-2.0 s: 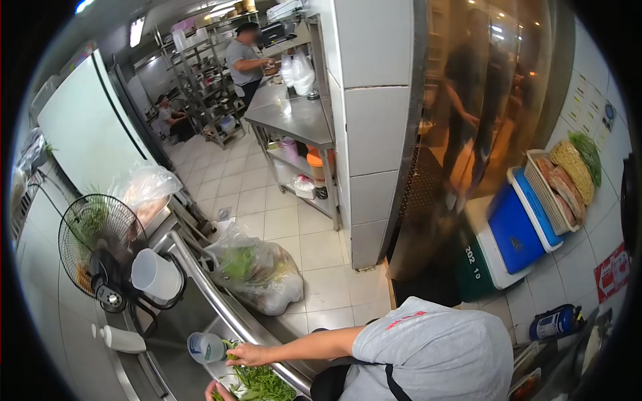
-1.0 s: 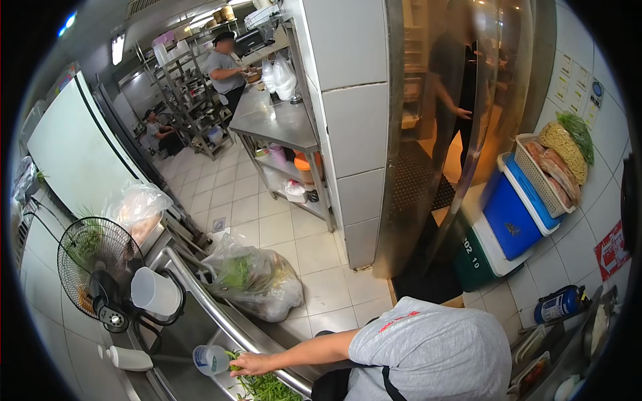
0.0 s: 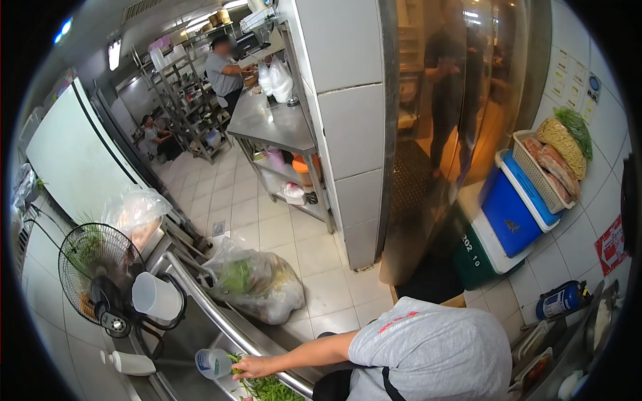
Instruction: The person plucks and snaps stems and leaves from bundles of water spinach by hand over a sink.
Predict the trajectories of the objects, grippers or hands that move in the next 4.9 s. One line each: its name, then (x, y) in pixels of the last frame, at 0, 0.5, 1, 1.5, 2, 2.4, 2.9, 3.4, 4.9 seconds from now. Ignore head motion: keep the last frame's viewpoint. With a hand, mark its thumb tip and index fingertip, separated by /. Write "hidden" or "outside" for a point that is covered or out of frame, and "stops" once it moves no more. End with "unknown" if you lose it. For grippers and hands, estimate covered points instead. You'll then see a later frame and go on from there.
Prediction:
bunch of water spinach: (264, 387) (264, 388) (265, 393) outside outside outside (243, 400) outside (250, 400)
left hand: (249, 399)/(245, 398) (254, 399)/(248, 399) outside outside outside outside outside outside outside
right hand: (235, 379)/(239, 371) (235, 379)/(240, 371) (234, 376)/(235, 374) (218, 381)/(231, 378) outside/(222, 395) outside/(227, 398) outside/(230, 397) outside/(234, 397) outside/(237, 400)

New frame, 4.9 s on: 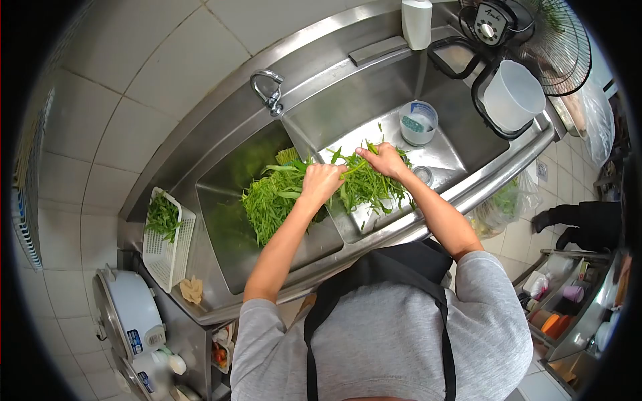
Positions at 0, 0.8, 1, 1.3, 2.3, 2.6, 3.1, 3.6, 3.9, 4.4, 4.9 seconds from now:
bunch of water spinach: (369, 182) (372, 179) (374, 181) (372, 178) (376, 175) (378, 177) (380, 172) (376, 175) (373, 174) (372, 173) (366, 175)
handful of water spinach sprigs: (297, 180) (309, 172) (313, 171) (339, 186) (335, 198) (324, 203) (351, 192) (325, 200) (324, 202) (317, 204) (310, 202)
left hand: (344, 179)/(343, 170) (361, 164)/(357, 158) (363, 165)/(360, 159) (344, 150)/(345, 152) (357, 168)/(354, 168) (344, 169)/(347, 171) (369, 159)/(358, 157) (345, 166)/(345, 169) (341, 168)/(344, 172) (332, 165)/(337, 171) (334, 164)/(332, 169)
right hand: (358, 151)/(372, 163) (364, 142)/(382, 154) (367, 141)/(383, 156) (363, 142)/(372, 154) (357, 122)/(364, 140) (361, 133)/(365, 145) (362, 113)/(365, 130) (350, 132)/(354, 138) (340, 140)/(348, 147) (342, 137)/(351, 141) (342, 137)/(353, 143)

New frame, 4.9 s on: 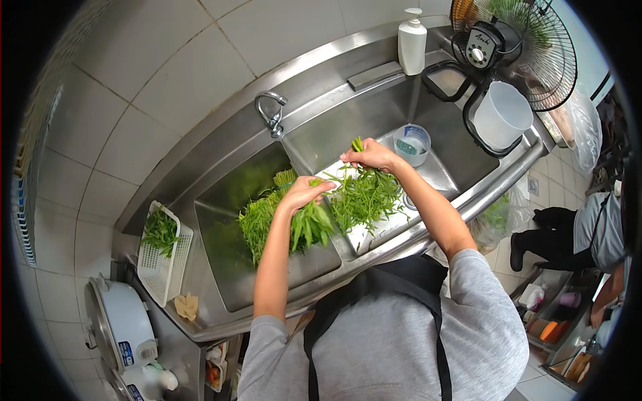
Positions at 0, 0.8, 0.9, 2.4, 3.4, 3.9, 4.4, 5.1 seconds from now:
handful of water spinach sprigs: (310, 221) (341, 220) (335, 221) (314, 237) (310, 210) (321, 209) (344, 201) (340, 213)
left hand: (334, 184)/(332, 189) (353, 193)/(349, 194) (349, 193)/(346, 195) (332, 205)/(331, 207) (296, 177)/(303, 180) (329, 173)/(324, 173) (353, 169)/(346, 169) (357, 181)/(348, 178)
right hand: (342, 159)/(352, 164) (345, 155)/(343, 166) (345, 158)/(343, 167) (343, 148)/(356, 153) (348, 143)/(359, 150) (363, 133)/(364, 147) (347, 143)/(339, 156) (346, 158)/(352, 172)

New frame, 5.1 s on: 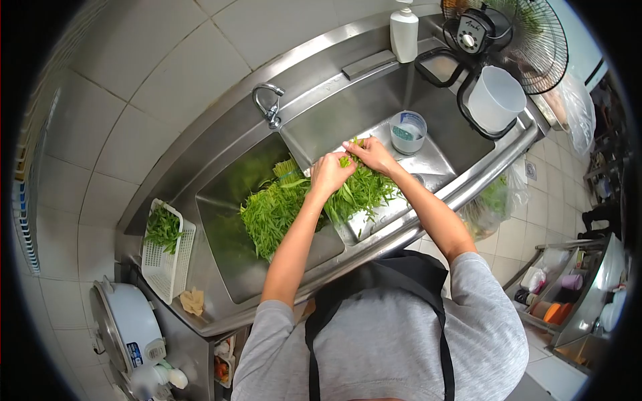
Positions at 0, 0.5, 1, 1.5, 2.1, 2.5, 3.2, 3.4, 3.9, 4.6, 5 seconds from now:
bunch of water spinach: (370, 184) (346, 204) (341, 210) (335, 213) (330, 212) (326, 220) (322, 220) (325, 218) (346, 199) (354, 202) (346, 209)
handful of water spinach sprigs: (341, 197) (308, 221) (295, 230) (288, 230) (283, 228) (281, 228) (280, 226) (288, 222) (292, 216) (309, 223) (301, 227)
left hand: (357, 165)/(348, 163) (328, 190)/(328, 192) (319, 205)/(319, 199) (311, 203)/(314, 203) (306, 206)/(307, 197) (310, 206)/(310, 205) (306, 202)/(308, 203) (309, 192)/(311, 196) (298, 179)/(302, 181) (333, 200)/(331, 196) (328, 202)/(332, 201)
right hand: (345, 144)/(351, 157) (325, 173)/(336, 179) (338, 176)/(345, 186) (331, 184)/(345, 193) (318, 185)/(337, 190) (310, 199)/(329, 202) (308, 200)/(321, 200) (312, 197)/(325, 197) (373, 157)/(371, 167) (359, 157)/(360, 172) (339, 167)/(354, 183)

